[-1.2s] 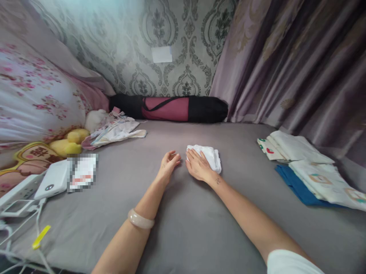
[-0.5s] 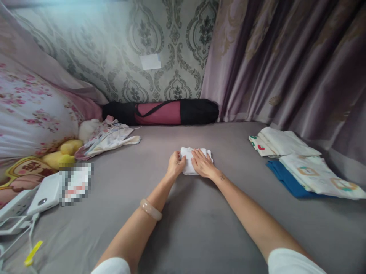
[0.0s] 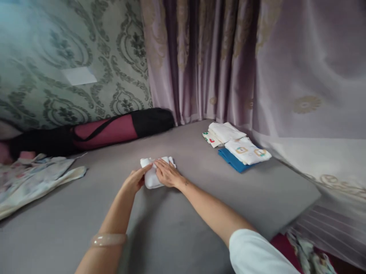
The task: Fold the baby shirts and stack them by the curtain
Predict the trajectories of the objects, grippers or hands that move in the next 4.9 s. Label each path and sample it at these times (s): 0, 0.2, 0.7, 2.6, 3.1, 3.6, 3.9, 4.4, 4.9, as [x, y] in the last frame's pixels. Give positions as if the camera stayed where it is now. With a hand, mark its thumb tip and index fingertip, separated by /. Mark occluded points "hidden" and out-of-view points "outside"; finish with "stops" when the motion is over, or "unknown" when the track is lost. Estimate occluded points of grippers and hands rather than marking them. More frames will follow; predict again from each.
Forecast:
folded white baby shirt: [157, 171] [158, 171] [149, 170] [245, 149] [223, 147] stops
white baby shirt with blue trim and ties: [35, 183] [35, 183] [35, 183] [35, 183] [35, 183] [35, 183] [35, 183] [35, 183] [48, 174]
left hand: [155, 164]/[152, 168] [158, 164]/[155, 165] [146, 168]/[145, 160] [145, 171]/[148, 168] [150, 169]/[150, 169] [153, 170]/[155, 170] [100, 185]/[106, 179] [16, 205]/[16, 197] [30, 190]/[31, 190]
right hand: [157, 170]/[152, 162] [161, 167]/[155, 159] [156, 166]/[161, 160] [237, 138]/[238, 136] unknown

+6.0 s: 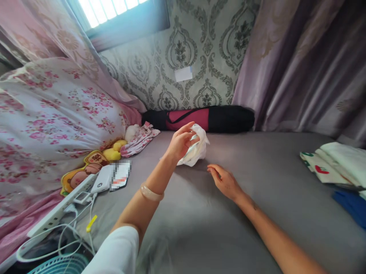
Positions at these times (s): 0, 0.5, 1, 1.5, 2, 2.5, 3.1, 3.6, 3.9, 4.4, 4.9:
white baby shirt with blue trim and ties: [194, 148] [206, 144] [196, 150] [208, 171] [212, 174] [211, 174] [211, 173] [210, 159] [214, 138] [222, 145] [226, 137]
left hand: [194, 135]/[195, 123] [206, 131]/[202, 110] [185, 129]/[175, 115] [182, 155]/[181, 155] [183, 159]/[180, 165] [186, 162]/[189, 157] [187, 158]/[187, 158] [179, 143]/[180, 144] [174, 116]/[175, 115] [191, 125]/[190, 127] [187, 109]/[188, 112]
right hand: [212, 170]/[205, 167] [199, 178]/[194, 164] [216, 162]/[217, 158] [229, 160]/[225, 156] [231, 159]/[230, 161] [231, 157]/[231, 162] [228, 161]/[228, 163] [230, 144]/[232, 146] [248, 113]/[247, 115] [253, 120]/[253, 124] unknown

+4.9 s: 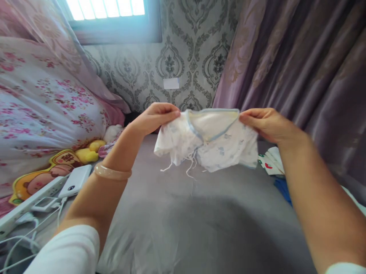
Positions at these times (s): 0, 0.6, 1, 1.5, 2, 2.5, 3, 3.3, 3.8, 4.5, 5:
white baby shirt with blue trim and ties: [206, 140] [207, 148] [207, 145] [204, 145] [204, 148] [204, 143] [205, 128] [203, 141] [206, 136] [206, 143] [209, 159]
left hand: [179, 113]/[179, 116] [187, 121]/[185, 124] [189, 120]/[186, 123] [188, 120]/[186, 122] [189, 120]/[187, 123] [185, 117]/[185, 119] [182, 106]/[184, 107] [183, 116]/[185, 118] [183, 110]/[185, 111] [182, 119]/[184, 120] [177, 113]/[181, 112]

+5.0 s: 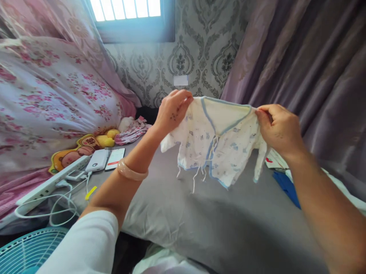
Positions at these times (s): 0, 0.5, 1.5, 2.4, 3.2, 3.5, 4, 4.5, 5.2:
white baby shirt with blue trim and ties: [213, 141] [203, 165] [200, 164] [201, 161] [202, 162] [200, 162] [198, 163] [198, 164] [202, 165]
left hand: [189, 101]/[192, 101] [186, 139]/[187, 141] [188, 141]/[187, 143] [184, 148]/[185, 147] [213, 154]/[214, 153] [215, 155]/[214, 153] [217, 156]/[215, 151] [216, 156]/[215, 151] [212, 152]/[214, 149]
right hand: [257, 112]/[251, 112] [220, 144]/[218, 146] [213, 147]/[212, 149] [212, 163]/[212, 162] [216, 159]/[223, 165] [233, 156]/[233, 155] [243, 158]/[245, 158] [247, 161]/[244, 158] [215, 159]/[214, 154]

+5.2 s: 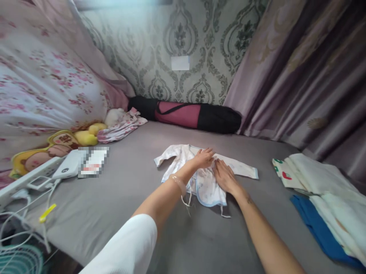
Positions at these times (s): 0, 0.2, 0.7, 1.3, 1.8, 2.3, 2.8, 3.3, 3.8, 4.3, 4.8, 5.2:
white baby shirt with blue trim and ties: [197, 177] [197, 177] [195, 172] stops
left hand: [212, 159]/[215, 154] [188, 148]/[192, 145] [160, 155]/[159, 156] [157, 156]/[157, 156] [151, 139]/[153, 137] [151, 142]/[150, 142] [158, 142]/[159, 141] [175, 152]/[177, 148] [157, 148]/[157, 143] [157, 148]/[158, 142] [190, 178]/[192, 179] [189, 182]/[190, 181]
right hand: [215, 168]/[215, 161] [215, 170]/[215, 163] [205, 155]/[201, 155] [184, 150]/[179, 146] [179, 149]/[180, 146] [177, 150]/[182, 145] [177, 150]/[182, 145] [178, 151]/[182, 145] [178, 150]/[182, 145] [185, 145]/[185, 141] [198, 171]/[199, 176] [195, 179]/[196, 178]

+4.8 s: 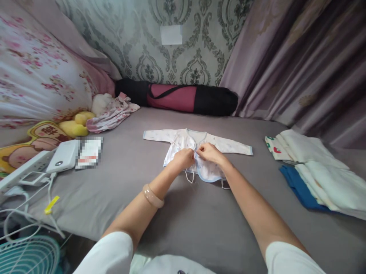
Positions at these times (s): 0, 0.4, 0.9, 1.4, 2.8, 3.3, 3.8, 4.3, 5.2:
left hand: [191, 160]/[193, 161] [191, 164]/[191, 162] [188, 162]/[190, 162] [194, 161]/[195, 162] [195, 162]/[194, 165] [194, 160]/[194, 161] [190, 162]/[191, 163] [190, 157]/[188, 158] [168, 165]/[167, 159]
right hand: [198, 153]/[200, 157] [196, 161]/[197, 160] [199, 164]/[198, 161] [199, 155]/[199, 152] [199, 139]/[198, 140] [204, 142]/[202, 141] [203, 143]/[199, 140] [197, 134]/[195, 135] [217, 176]/[217, 168]

